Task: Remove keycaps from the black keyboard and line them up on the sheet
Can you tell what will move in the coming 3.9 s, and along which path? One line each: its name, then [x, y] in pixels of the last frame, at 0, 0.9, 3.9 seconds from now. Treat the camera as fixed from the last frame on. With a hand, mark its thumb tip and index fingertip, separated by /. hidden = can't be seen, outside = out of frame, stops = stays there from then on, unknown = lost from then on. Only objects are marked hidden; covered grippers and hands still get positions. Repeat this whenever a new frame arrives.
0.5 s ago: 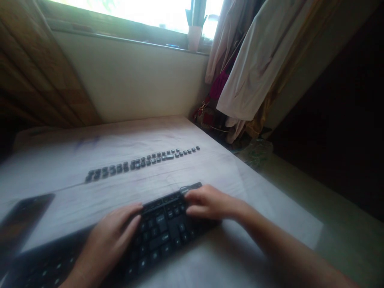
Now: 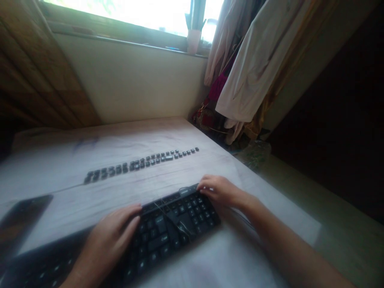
black keycap: [199, 189] [206, 176] [201, 148]
right hand: [202, 192]/[197, 193] [209, 178]/[205, 172] [202, 150]/[202, 147]

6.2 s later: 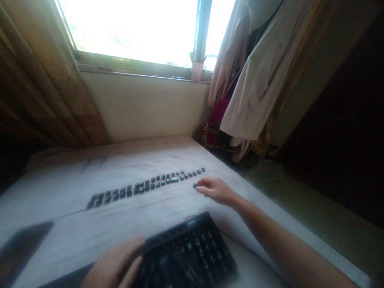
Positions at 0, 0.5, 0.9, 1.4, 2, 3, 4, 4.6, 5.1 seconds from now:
black keycap: [195, 186] [164, 245] [161, 262] [153, 258] [158, 263] [159, 265] [157, 267] [156, 269] [159, 263]
left hand: [137, 263]/[143, 243] [151, 265]/[154, 242] [156, 271]/[158, 262] [151, 257]/[159, 269] [153, 257]/[164, 268] [155, 259]/[162, 275] [154, 255]/[165, 271] [154, 255]/[160, 278] [155, 262]/[164, 268]
right hand: [197, 188]/[197, 188] [165, 246]/[170, 255] [157, 264]/[163, 274] [165, 259]/[153, 249] [162, 267]/[157, 260] [163, 268]/[157, 266] [161, 269]/[162, 266] [160, 271]/[154, 264] [161, 270]/[158, 258]

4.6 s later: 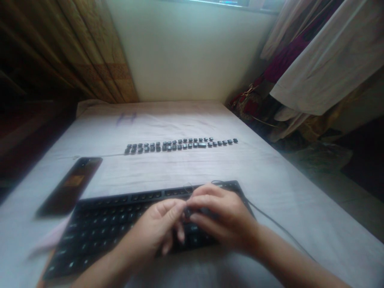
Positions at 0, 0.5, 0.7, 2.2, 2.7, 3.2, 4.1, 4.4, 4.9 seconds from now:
black keyboard: [152, 226] [152, 226] [152, 226] [152, 226] [152, 226] [152, 226] [160, 232] [160, 237] [150, 254]
wire keycap puller: hidden hidden hidden hidden hidden hidden hidden [228, 189] [207, 218]
black keycap: [187, 212] [191, 209] [190, 209] [240, 139] stops
left hand: [186, 202]/[189, 219] [188, 207]/[191, 213] [188, 207]/[192, 212] unknown
right hand: [193, 215]/[187, 209] [195, 215]/[192, 205] [195, 214]/[192, 208] [241, 141]/[238, 139] [242, 141]/[238, 138] [244, 143]/[240, 140] [199, 198]/[192, 182] [219, 193]/[216, 193] [205, 221]/[202, 208]

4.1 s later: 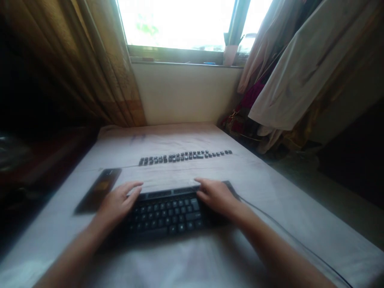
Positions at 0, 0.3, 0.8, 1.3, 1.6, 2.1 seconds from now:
black keyboard: [174, 212] [173, 217] [169, 221] [184, 216] [193, 216] [193, 215]
wire keycap puller: hidden [218, 178] [206, 197] [212, 189] [212, 194] [208, 202]
left hand: [141, 188]/[143, 185] [107, 201]/[111, 195] [91, 201]/[108, 194] [104, 203]/[117, 198] [110, 204]/[124, 201] [123, 212]/[131, 203]
right hand: [201, 191]/[195, 181] [213, 180]/[212, 183] [204, 198]/[202, 192] [203, 198]/[202, 190] [202, 201]/[202, 194] [199, 206]/[200, 205]

